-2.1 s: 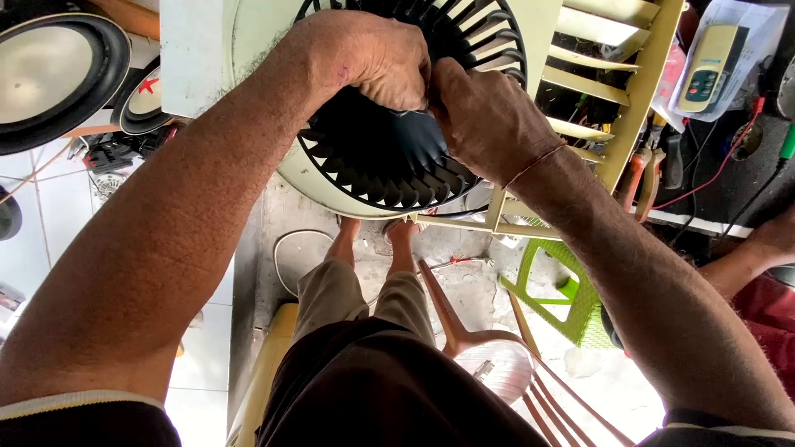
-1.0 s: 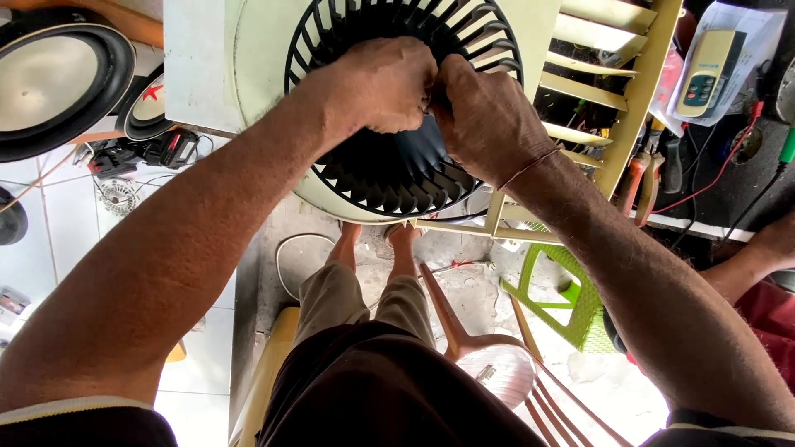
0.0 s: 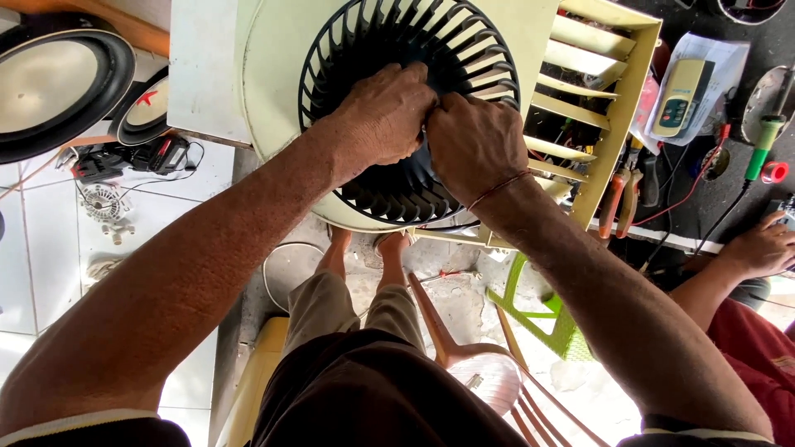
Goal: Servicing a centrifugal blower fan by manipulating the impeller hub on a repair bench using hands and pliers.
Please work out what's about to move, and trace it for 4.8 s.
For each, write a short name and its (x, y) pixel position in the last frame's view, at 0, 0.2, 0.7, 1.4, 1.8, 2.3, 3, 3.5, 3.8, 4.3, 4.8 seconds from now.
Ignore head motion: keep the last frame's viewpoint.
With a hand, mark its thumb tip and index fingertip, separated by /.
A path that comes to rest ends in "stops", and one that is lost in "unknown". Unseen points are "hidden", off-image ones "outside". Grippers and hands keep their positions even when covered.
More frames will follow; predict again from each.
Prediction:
black blower impeller wheel: (409, 112) (408, 108) (406, 110) (406, 114) (407, 115) (407, 116) (409, 111) (417, 112) (416, 108) (416, 110) (429, 111)
left hand: (422, 133)/(423, 120) (421, 134)/(419, 117) (415, 132)/(414, 131) (398, 107)/(394, 123) (395, 96)/(378, 115) (395, 93)/(379, 110) (411, 115)/(407, 127) (398, 110)/(405, 110) (402, 108)/(401, 115) (405, 113)/(403, 125) (450, 119)/(444, 122)
right hand: (441, 123)/(441, 129) (442, 124)/(439, 127) (442, 100)/(462, 115) (443, 113)/(456, 114) (447, 116)/(459, 126) (445, 120)/(454, 118) (446, 122)/(454, 131) (444, 137)/(447, 128) (435, 142)/(439, 145) (438, 117)/(446, 113) (448, 134)/(462, 137)

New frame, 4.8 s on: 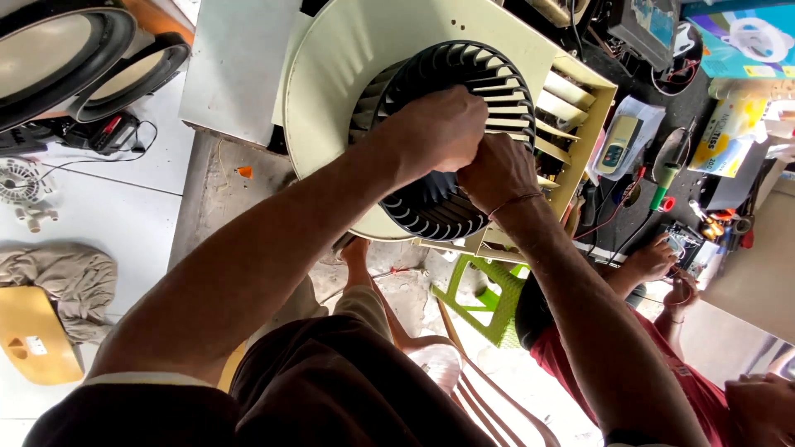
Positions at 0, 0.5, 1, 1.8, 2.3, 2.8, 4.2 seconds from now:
small metal hex key: hidden (519, 131) (468, 154) hidden hidden hidden hidden
left hand: (462, 150)/(457, 152) (478, 138)/(471, 134) (444, 91)/(444, 26) (404, 101)/(420, 39) (413, 100)/(417, 52) (416, 98)/(415, 56) (422, 87)/(424, 45)
right hand: (461, 163)/(469, 165) (493, 141)/(509, 125) (472, 159)/(462, 151) (457, 146)/(461, 150) (443, 139)/(437, 145) (453, 146)/(445, 151) (435, 186)/(438, 179)

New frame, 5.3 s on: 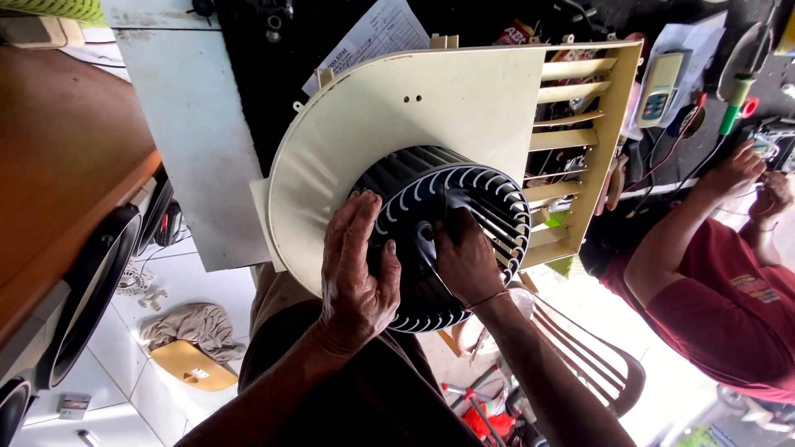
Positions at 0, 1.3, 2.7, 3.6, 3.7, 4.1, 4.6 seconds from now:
black blower impeller wheel: (437, 238) (441, 236) (444, 240) (449, 276) (444, 265) (426, 222) (432, 232)
small metal hex key: hidden hidden hidden hidden hidden (472, 389) (469, 371)
left hand: (387, 238)/(377, 200) (377, 239)/(376, 202) (381, 235)/(380, 200) (420, 263)/(434, 233) (451, 288)/(471, 273) (437, 226)/(434, 230) (435, 231)/(440, 243)
right hand: (435, 218)/(441, 222) (436, 185)/(442, 177) (449, 234)/(450, 230) (496, 253)/(495, 223) (554, 300)/(558, 274) (493, 373)/(493, 351) (489, 352)/(487, 330)

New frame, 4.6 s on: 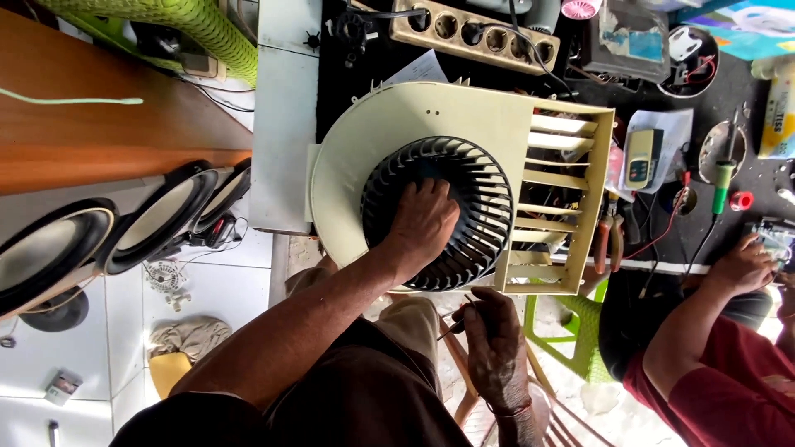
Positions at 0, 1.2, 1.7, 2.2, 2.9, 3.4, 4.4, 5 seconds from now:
small metal hex key: (450, 330) (535, 341) (528, 335) (529, 328) (519, 327) (516, 325) (555, 232) (661, 81)
small dark hub nut: hidden hidden hidden hidden hidden hidden (297, 125) (432, 153)
left hand: (438, 214)/(442, 225) (429, 210)/(433, 220) (434, 203)/(437, 205) (425, 212)/(435, 213) (437, 217)/(442, 217) (434, 221)/(454, 202) (317, 125)/(316, 112) (448, 151)/(445, 138)
right hand: (470, 312)/(471, 293) (547, 319)/(542, 305) (542, 312)/(535, 297) (543, 306)/(536, 291) (532, 306)/(524, 292) (531, 304)/(523, 290) (564, 226)/(564, 215) (669, 87)/(669, 78)

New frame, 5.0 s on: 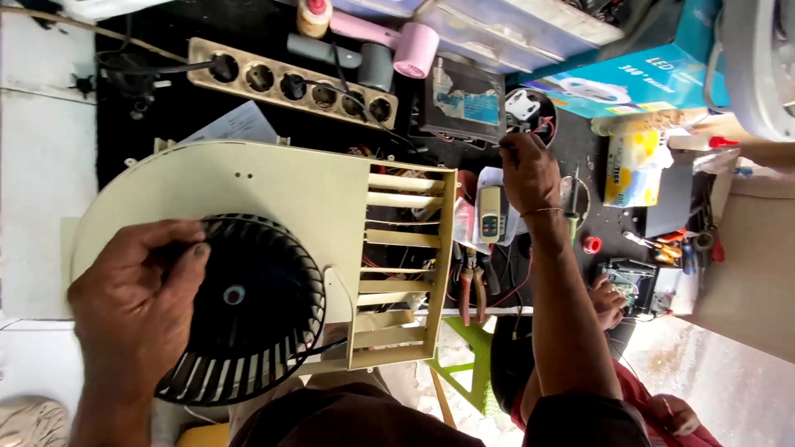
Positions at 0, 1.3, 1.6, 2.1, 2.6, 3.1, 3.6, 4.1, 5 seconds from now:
small metal hex key: (494, 144) (476, 146) (485, 157) (336, 138) (117, 110) (110, 75) (131, 134) stops
small dark hub nut: (174, 252) (154, 298) (131, 304) (50, 318) hidden hidden hidden hidden hidden
left hand: (202, 246)/(197, 230) (180, 289)/(169, 274) (157, 293)/(149, 280) (82, 304)/(72, 289) (92, 114)/(94, 90) (88, 137)/(95, 111) (40, 234)/(48, 211) (152, 316)/(129, 266) (183, 358)/(148, 328)
right hand: (503, 149)/(503, 141) (490, 149)/(498, 152) (507, 164)/(509, 168) (463, 167)/(464, 168) (127, 114)/(106, 96) (140, 107)/(129, 90) (252, 192)/(255, 193) (308, 282)/(330, 264) (421, 339)/(414, 331)

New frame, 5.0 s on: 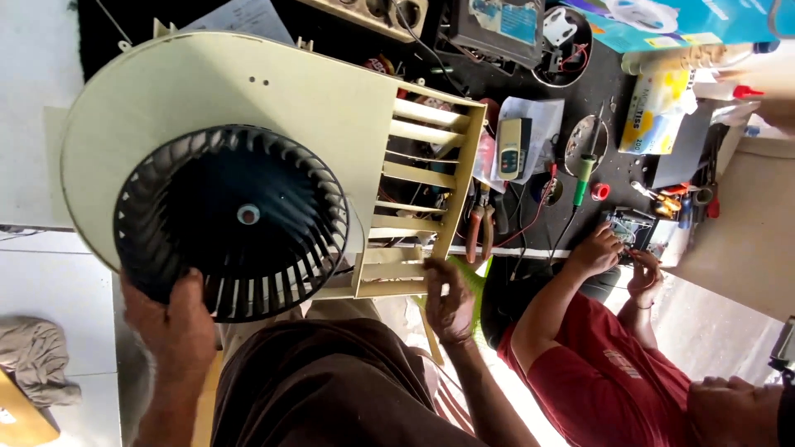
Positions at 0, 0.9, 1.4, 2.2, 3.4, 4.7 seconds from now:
black blower impeller wheel: (234, 221) (241, 211) (242, 223) (207, 244) (244, 225) (234, 245)
orange-handled pliers: (479, 227) (478, 281) (352, 308) (354, 356) (282, 344) (324, 357)
left hand: (193, 275)/(153, 243) (170, 245)/(119, 204) (193, 286)/(127, 220) (313, 376)/(315, 322) (193, 279)/(145, 215) (168, 289)/(125, 220)
right hand: (435, 270)/(427, 263) (497, 293)/(479, 258) (350, 346)/(346, 269) (326, 401)/(399, 306) (259, 349)/(311, 361) (343, 354)/(317, 328)

